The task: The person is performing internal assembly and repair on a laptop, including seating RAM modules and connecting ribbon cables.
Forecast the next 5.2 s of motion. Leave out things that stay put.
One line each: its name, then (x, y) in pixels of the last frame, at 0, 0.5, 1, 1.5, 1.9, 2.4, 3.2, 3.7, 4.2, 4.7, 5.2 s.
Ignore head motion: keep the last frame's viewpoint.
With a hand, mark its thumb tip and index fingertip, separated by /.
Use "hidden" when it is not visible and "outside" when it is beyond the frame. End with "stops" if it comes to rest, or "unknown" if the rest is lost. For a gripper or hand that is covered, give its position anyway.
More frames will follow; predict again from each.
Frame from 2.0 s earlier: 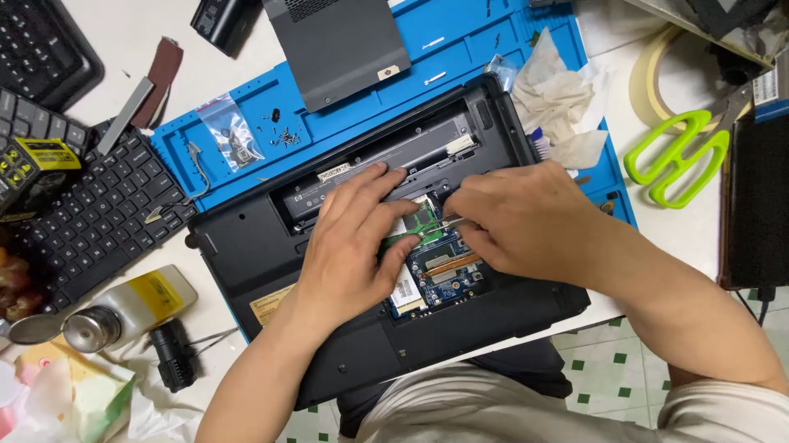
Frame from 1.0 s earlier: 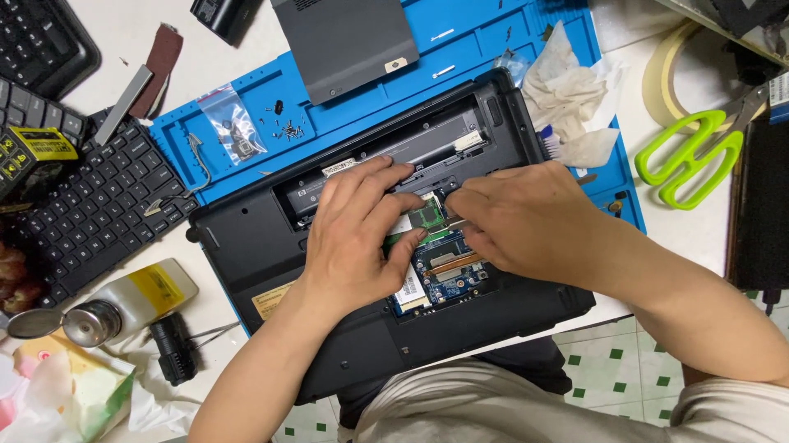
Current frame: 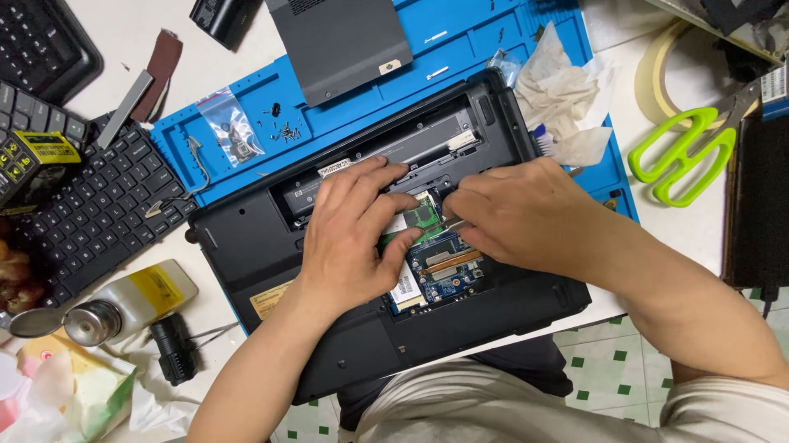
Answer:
metal tweezers: (456, 223) (509, 149) (499, 98) (493, 124) (631, 239) (642, 210) (627, 221) (626, 207) (672, 251) stops
black precision screwdriver: hidden hidden hidden hidden (571, 220) (571, 220) (571, 220) (571, 220) (571, 220) (571, 212) (644, 185)
left hand: (419, 229)/(414, 207) (419, 228)/(416, 211) (383, 304)/(363, 266) (361, 335)/(303, 305) (243, 401)/(263, 389) (258, 406)/(277, 391) (262, 391)/(277, 371) (264, 388)/(280, 373) (268, 391)/(284, 375) (253, 390)/(234, 365) (244, 378)/(230, 356)
right hand: (460, 223)/(477, 221) (490, 166)/(502, 136) (519, 117)/(504, 88) (516, 131)/(508, 118) (637, 259)/(630, 237) (650, 231)/(654, 211) (579, 274)/(583, 257) (597, 247)/(606, 248) (570, 237)/(586, 228) (578, 236)/(589, 221) (659, 212)/(671, 208)

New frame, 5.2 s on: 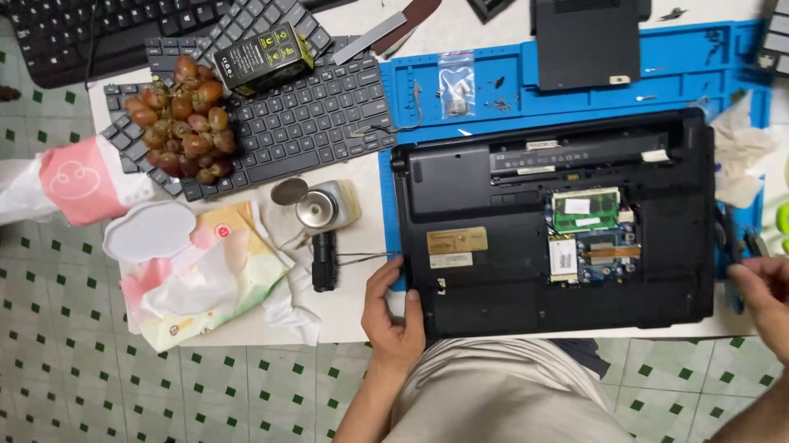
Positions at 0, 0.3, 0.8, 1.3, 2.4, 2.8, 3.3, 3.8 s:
black precision screwdriver: (730, 240) (767, 270) (788, 210) (758, 199) (672, 253) (671, 255) (782, 212) outside
left hand: (407, 294)/(397, 272) (414, 288)/(409, 274) (413, 288)/(410, 279) (416, 295)/(412, 285) (608, 267)/(604, 254) (612, 267)/(603, 264) (606, 243)/(608, 256) (555, 187)/(553, 188)
right hand: (733, 266)/(744, 266) (782, 268)/(747, 271) (720, 247)/(768, 202) (696, 217)/(711, 203) (625, 253)/(629, 242) (621, 257)/(620, 250) (732, 213)/(742, 207) (767, 144)/outside

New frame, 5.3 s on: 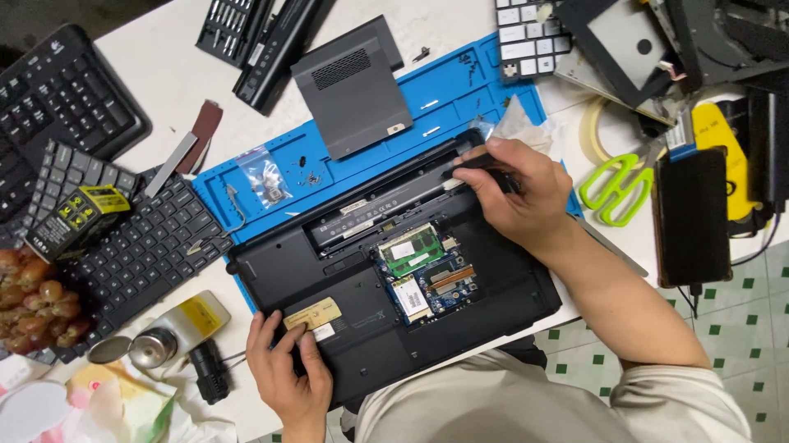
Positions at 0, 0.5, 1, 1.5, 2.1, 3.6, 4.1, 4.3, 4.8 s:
black precision screwdriver: (481, 162) (453, 161) (442, 165) (439, 160) (434, 154) (443, 154) stops
right hand: (459, 170)/(493, 147) (434, 169)/(459, 151) (429, 172)/(444, 155) (421, 164)/(439, 156) (429, 157)/(433, 149) (436, 158)/(441, 141) (440, 155)/(447, 147) (425, 157)/(443, 132) (430, 161)/(441, 135)

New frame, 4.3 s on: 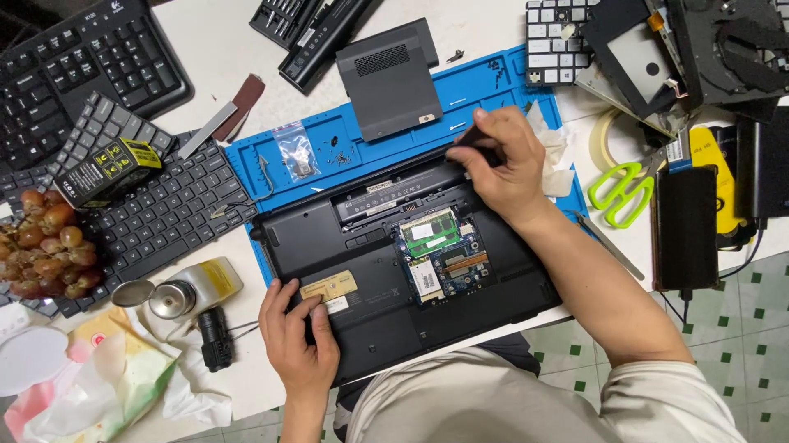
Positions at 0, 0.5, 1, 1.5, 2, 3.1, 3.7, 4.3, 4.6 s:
black precision screwdriver: (476, 141) (474, 141) (472, 138) (472, 138) (471, 137) (472, 135) (494, 124) (495, 130) (611, 91)
left hand: (316, 308)/(316, 299) (316, 308)/(316, 300) (316, 308)/(316, 297) (316, 307)/(316, 297) (316, 305)/(316, 296) (319, 305)/(317, 296) (384, 242)/(375, 223) (446, 182)/(447, 177) (431, 184)/(429, 180)
right hand: (454, 143)/(477, 116) (458, 147)/(476, 118) (463, 146)/(473, 123) (461, 142)/(476, 119) (457, 142)/(471, 119) (454, 143)/(478, 115) (477, 140)/(510, 101) (485, 136)/(528, 87) (597, 90)/(675, 69)

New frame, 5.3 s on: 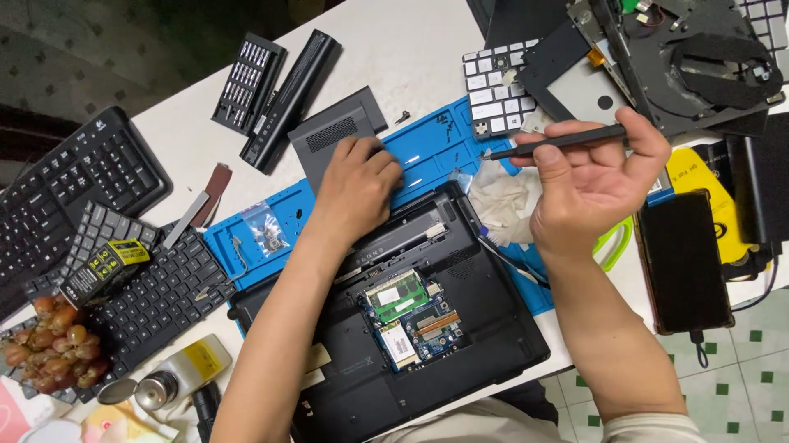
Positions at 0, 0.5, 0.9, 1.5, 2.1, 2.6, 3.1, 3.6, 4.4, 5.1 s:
black precision screwdriver: (557, 141) (564, 141) (558, 139) (547, 140) (439, 216) (379, 231) (379, 230) (364, 248) (364, 239) (356, 241)
left hand: (386, 174)/(392, 176) (404, 158)/(399, 158) (414, 143)/(425, 142) (364, 179)/(369, 166) (281, 308)/(274, 287) (285, 290)/(281, 272) stops
right hand: (544, 139)/(618, 115) (545, 141)/(622, 117) (538, 140)/(612, 115) (530, 144)/(596, 114) (431, 228)/(452, 199) (373, 245)/(383, 218) (368, 240)/(380, 216) (358, 254)/(359, 245) (361, 245)/(362, 234) (349, 245)/(351, 235)

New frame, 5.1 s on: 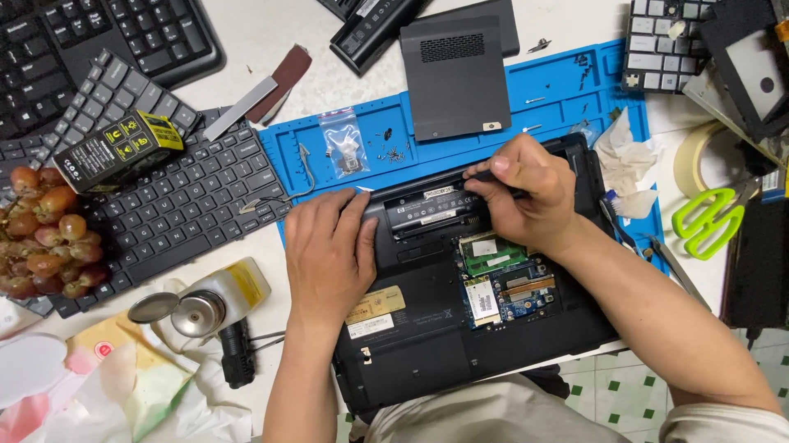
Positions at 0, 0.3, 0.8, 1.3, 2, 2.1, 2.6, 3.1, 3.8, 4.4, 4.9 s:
black precision screwdriver: (488, 176) (484, 179) (487, 181) (483, 189) (464, 183) (465, 182) (461, 181) (475, 171) (506, 169) (493, 178) (494, 170)
left hand: (374, 218)/(367, 192) (373, 218)/(365, 194) (397, 219)/(392, 194) (475, 190)/(482, 185) (456, 173)/(464, 197) (456, 172)/(458, 195) (454, 171)/(453, 193) (472, 184)/(465, 181) (366, 209)/(369, 196) stops
right hand: (468, 180)/(492, 166) (470, 181)/(492, 172) (471, 187)/(491, 173) (487, 206)/(483, 190) (488, 174)/(507, 180) (492, 174)/(509, 180) (496, 174)/(506, 181) (471, 170)/(506, 167) (489, 172)/(491, 149) (466, 182)/(496, 163) (475, 175)/(497, 159)

